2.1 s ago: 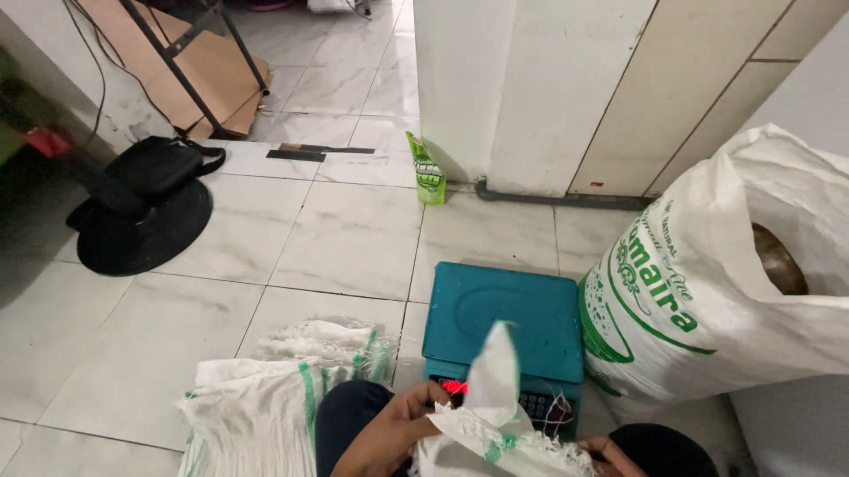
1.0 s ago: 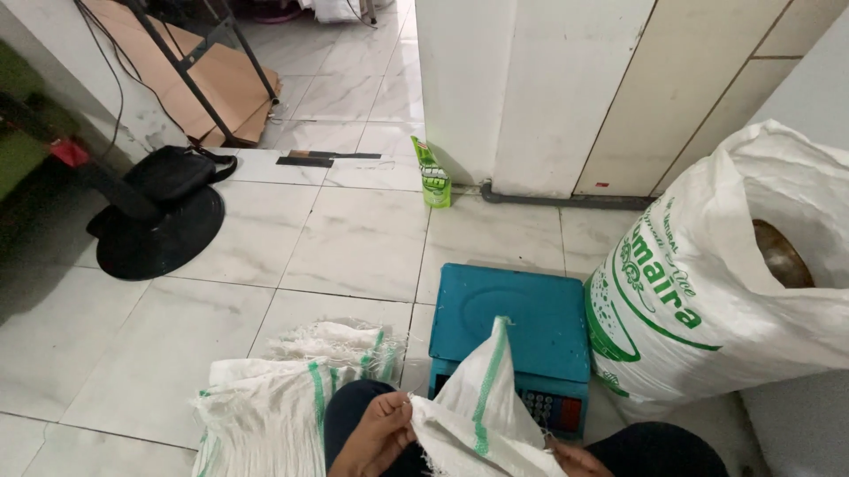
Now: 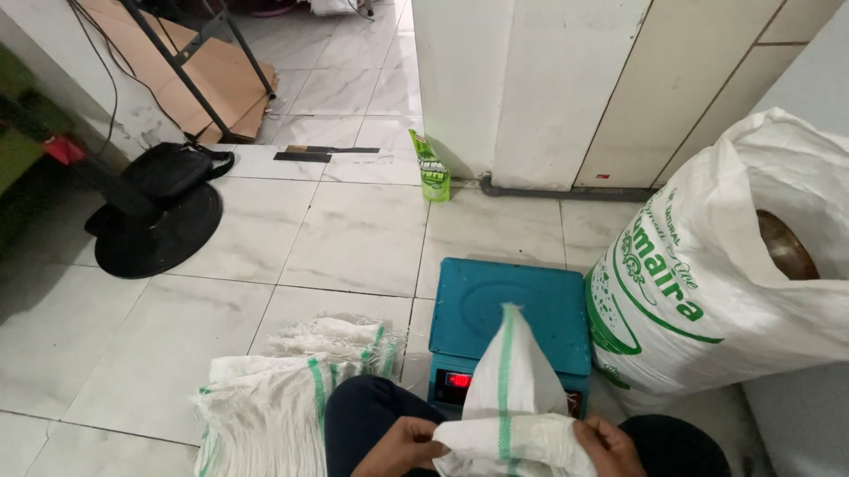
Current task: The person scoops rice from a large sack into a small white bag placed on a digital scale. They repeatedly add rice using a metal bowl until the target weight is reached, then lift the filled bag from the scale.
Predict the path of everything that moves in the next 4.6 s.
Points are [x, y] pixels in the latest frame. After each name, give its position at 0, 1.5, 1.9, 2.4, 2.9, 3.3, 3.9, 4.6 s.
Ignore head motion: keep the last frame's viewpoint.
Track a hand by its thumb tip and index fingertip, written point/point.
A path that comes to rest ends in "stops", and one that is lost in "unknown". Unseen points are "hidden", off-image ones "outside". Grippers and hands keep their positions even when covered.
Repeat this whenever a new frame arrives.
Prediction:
small white woven bag with green stripes: [509, 417] [509, 390] [495, 412] [489, 406] [512, 430] [492, 438] [489, 413] [528, 408]
left hand: [451, 441]/[458, 438] [449, 392]/[455, 405] [413, 369]/[433, 364] [420, 377]/[417, 386] [449, 429]/[427, 425] [418, 386]/[439, 378] [404, 356]/[427, 371] [481, 412]/[499, 394]
right hand: [578, 415]/[574, 430] [592, 394]/[591, 373] [555, 432]/[540, 420] [551, 416]/[556, 401] [560, 447]/[544, 416] [546, 444]/[526, 428] [571, 414]/[553, 408] [554, 407]/[551, 392]

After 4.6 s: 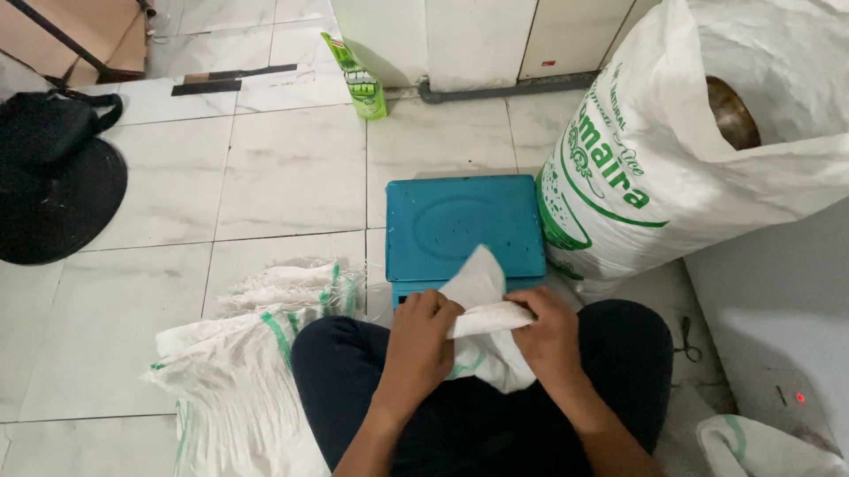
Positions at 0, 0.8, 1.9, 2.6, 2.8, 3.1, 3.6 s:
small white woven bag with green stripes: [488, 322] [509, 366] [474, 293] [500, 330] [473, 333] [497, 326] [476, 328]
left hand: [442, 335]/[458, 316] [452, 345]/[429, 357] [400, 320]/[399, 306] [429, 345]/[434, 346] [391, 324]/[409, 316] [437, 350]/[438, 331] [408, 341]/[408, 330]
right hand: [514, 315]/[510, 302] [532, 334]/[526, 319] [539, 309]/[544, 298] [569, 299]/[555, 293] [543, 327]/[531, 316] [565, 305]/[561, 293] [538, 316]/[550, 311]

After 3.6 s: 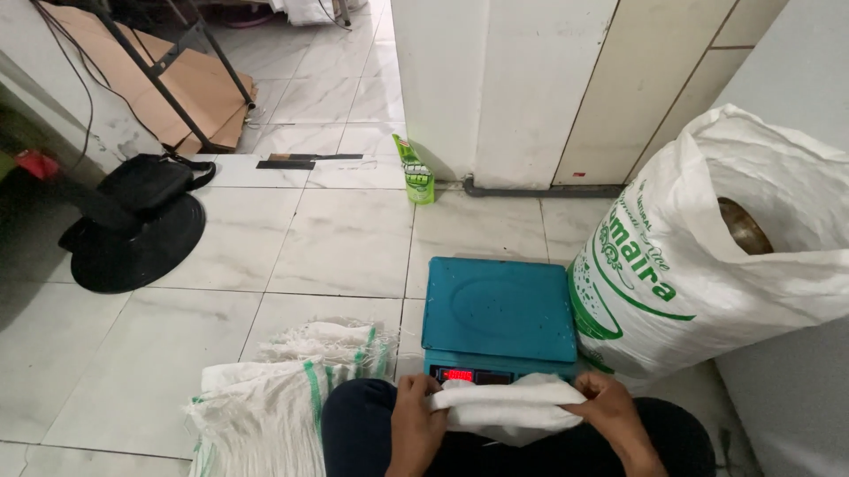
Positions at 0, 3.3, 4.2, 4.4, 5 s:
small white woven bag with green stripes: [507, 404] [479, 325] [490, 312] [492, 309] [491, 297]
metal bowl: [743, 229] [719, 204] [804, 117] [670, 150] [553, 264]
left hand: [441, 406]/[442, 395] [451, 350]/[446, 317] [487, 341]/[445, 299] [500, 340]/[442, 304] [517, 326]/[460, 283]
right hand: [568, 403]/[581, 398] [722, 225]/[705, 217] outside/[803, 82] [735, 204]/[672, 139] [561, 311]/[587, 281]

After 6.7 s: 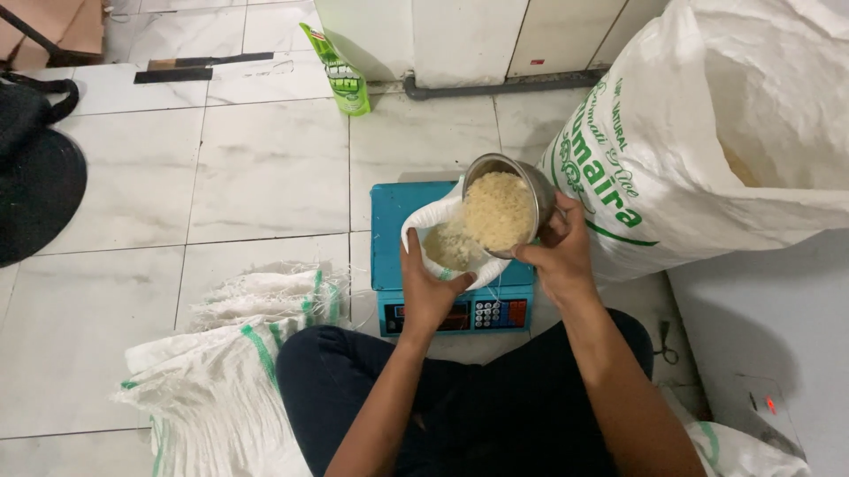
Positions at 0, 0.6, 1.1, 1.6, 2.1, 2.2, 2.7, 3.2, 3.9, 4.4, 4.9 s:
small white woven bag with green stripes: [448, 244] [449, 245] [452, 244] [454, 244] [461, 245] [463, 238] [467, 234] [513, 225] [513, 225] [513, 225] [478, 236]
metal bowl: [508, 205] [501, 207] [492, 211] [525, 213] [500, 176] [532, 158] [577, 146] [697, 121] [640, 136] [696, 109] [839, 68]
left hand: [478, 271]/[409, 226] [477, 273]/[409, 226] [480, 275]/[410, 227] [445, 261]/[418, 227] [425, 242]/[404, 183] [420, 242]/[419, 182] [421, 234]/[395, 216] [622, 203]/[744, 174] [621, 205]/[644, 197] [466, 239]/[415, 207] [434, 257]/[412, 264]
right hand: [513, 253]/[550, 197] [510, 254]/[546, 190] [494, 265]/[527, 182] [543, 247]/[545, 245] [523, 190]/[524, 193] [553, 190]/[527, 171] [597, 191]/[670, 90] [718, 98]/[743, 81] [658, 131]/[659, 139] [725, 141]/[686, 115] outside

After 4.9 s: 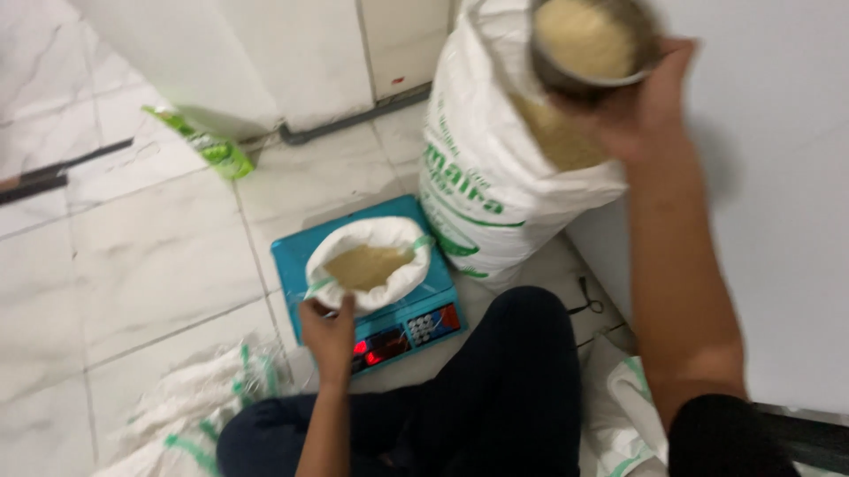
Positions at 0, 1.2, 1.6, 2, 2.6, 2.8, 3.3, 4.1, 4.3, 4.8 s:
small white woven bag with green stripes: [369, 265] [347, 281] [351, 278] [351, 278] [350, 278] [352, 277] [353, 278] [354, 278] [347, 285] [354, 261]
metal bowl: [593, 42] [389, 210] [385, 205] [384, 206] [384, 207] [384, 206] [382, 208] [383, 206] [393, 240] [388, 160]
left hand: [347, 295]/[328, 308] [338, 294]/[328, 287] [338, 294]/[330, 288] [338, 295]/[330, 288] [339, 294]/[331, 288] [340, 294]/[332, 288] [341, 294]/[332, 288] [341, 295]/[323, 284] [331, 281]/[312, 268] [286, 270]/[293, 262]
right hand: [682, 31]/[591, 13] [413, 243]/[420, 190] [410, 242]/[415, 183] [407, 243]/[414, 178] [406, 242]/[412, 177] [405, 244]/[412, 176] [404, 244]/[408, 175] [411, 259]/[417, 155] [427, 249]/[411, 237] [420, 189]/[409, 184]

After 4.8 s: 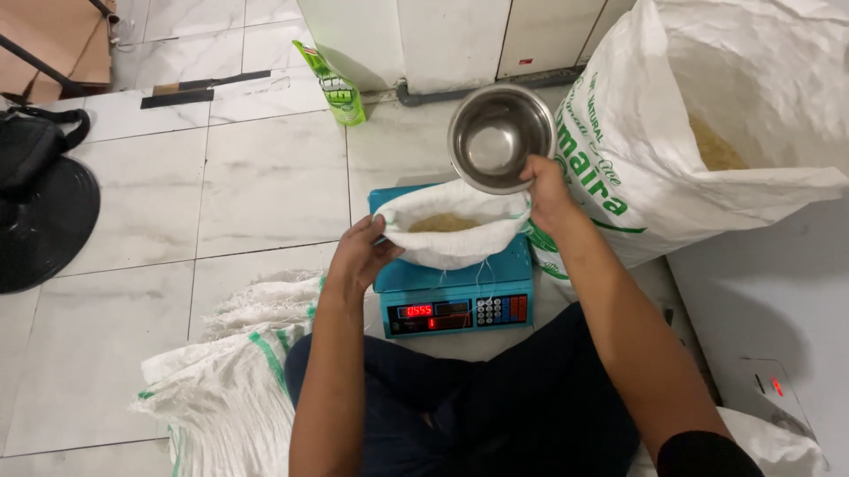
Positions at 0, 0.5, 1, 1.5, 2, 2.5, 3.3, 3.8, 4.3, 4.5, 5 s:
small white woven bag with green stripes: [451, 225] [454, 243] [459, 252] [458, 250] [453, 247] [451, 247] [440, 242] stops
metal bowl: [501, 138] [496, 177] [693, 102] [631, 128] [667, 80] [801, 16] [478, 184] [472, 187] stops
left hand: [383, 218]/[388, 213] [421, 234]/[392, 228] [419, 256]/[432, 242] [423, 252]/[431, 231] [420, 266]/[382, 246] [435, 274]/[427, 270] [416, 255]/[421, 239] stops
right hand: [526, 174]/[514, 167] [514, 167]/[520, 163] [723, 79]/[711, 65] [642, 139]/[642, 135] [692, 110]/[683, 107] outside [506, 221]/[490, 176] [490, 219]/[497, 160] [492, 221]/[501, 152] stops

